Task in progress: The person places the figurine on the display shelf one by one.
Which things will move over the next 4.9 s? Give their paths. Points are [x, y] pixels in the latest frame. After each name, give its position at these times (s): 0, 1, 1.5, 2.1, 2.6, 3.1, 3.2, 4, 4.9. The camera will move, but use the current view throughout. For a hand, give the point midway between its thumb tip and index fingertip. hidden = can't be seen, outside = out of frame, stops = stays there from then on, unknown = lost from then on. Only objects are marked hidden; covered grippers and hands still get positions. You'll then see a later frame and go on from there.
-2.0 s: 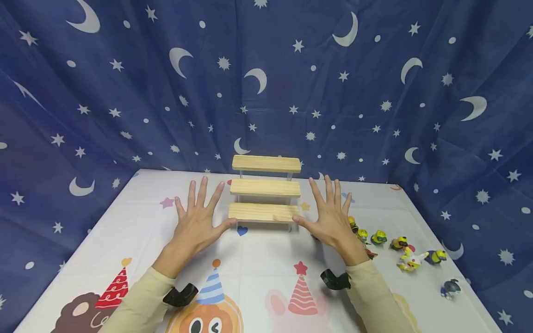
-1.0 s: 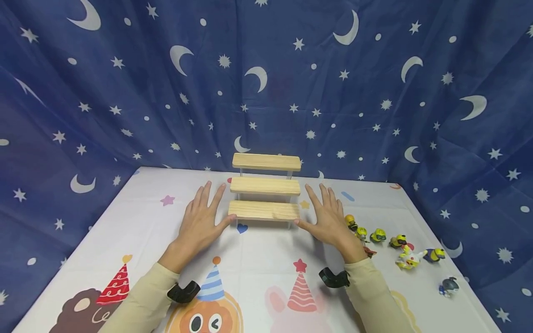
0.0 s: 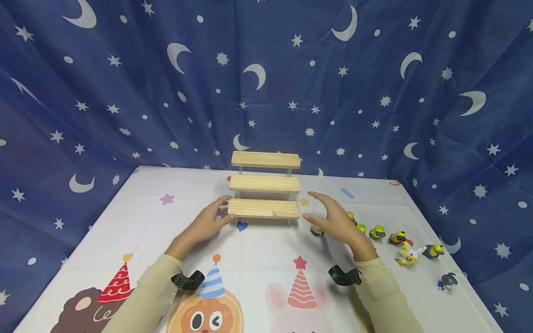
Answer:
beige minion figurine with brown hat: [316, 230] [316, 230] [316, 230] [316, 230] [316, 230] [316, 230] [316, 230] [317, 229] [309, 218]
right hand: [305, 203] [328, 208] [325, 220] [319, 220] [318, 221] [319, 220] [319, 220] [318, 225] [309, 214]

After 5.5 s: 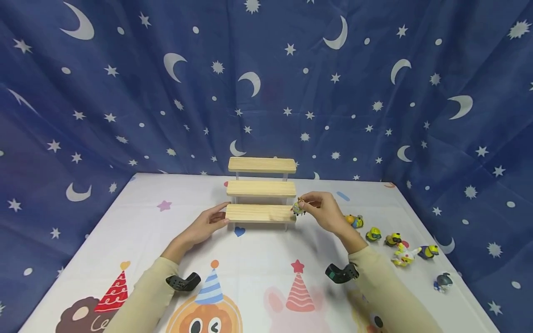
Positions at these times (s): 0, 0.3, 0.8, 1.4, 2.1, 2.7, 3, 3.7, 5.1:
beige minion figurine with brown hat: [298, 207] [295, 198] [284, 187] [275, 174] [257, 161] [243, 156] stops
right hand: [298, 202] [294, 193] [284, 181] [274, 166] [255, 154] [240, 147] [237, 147] [236, 150] [255, 136]

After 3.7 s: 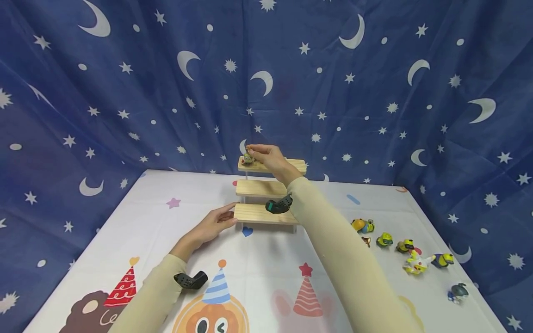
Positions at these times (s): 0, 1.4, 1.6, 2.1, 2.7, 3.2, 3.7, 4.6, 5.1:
right hand: [246, 149] [266, 136] [274, 133] [297, 146] [320, 173] [346, 190] [361, 199] [371, 224] [373, 226]

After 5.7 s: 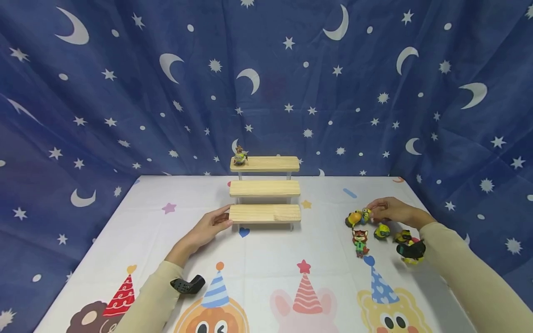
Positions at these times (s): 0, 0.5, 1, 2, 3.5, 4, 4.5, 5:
yellow minion figurine in blue overalls: [366, 215] [360, 187] [335, 162] [311, 155] [285, 150] [263, 150] [259, 156] [257, 158]
right hand: [367, 212] [361, 181] [335, 157] [311, 148] [287, 140] [262, 144] [257, 151] [254, 153]

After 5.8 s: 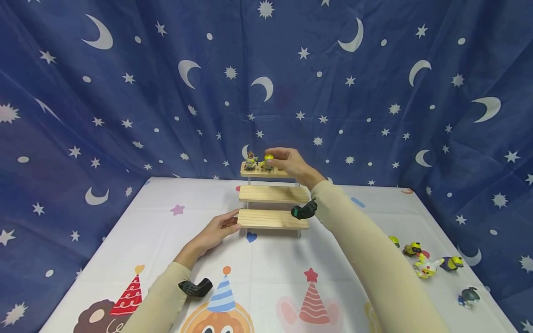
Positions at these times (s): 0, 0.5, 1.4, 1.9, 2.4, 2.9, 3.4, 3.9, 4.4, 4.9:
right hand: [265, 156] [281, 145] [317, 165] [339, 185] [353, 207] [369, 224] [372, 238] [368, 242] [366, 244] [364, 244]

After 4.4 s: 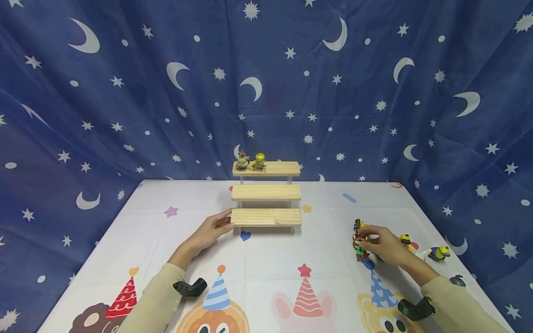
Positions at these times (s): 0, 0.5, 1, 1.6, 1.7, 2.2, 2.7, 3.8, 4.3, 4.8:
fox figurine in green shirt: [360, 247] [359, 247] [355, 243] [351, 227] [350, 224] [339, 212] [324, 195] [298, 162] [284, 157] [278, 156]
right hand: [357, 238] [355, 239] [352, 234] [349, 218] [348, 216] [337, 202] [322, 186] [299, 155] [286, 149] [279, 148]

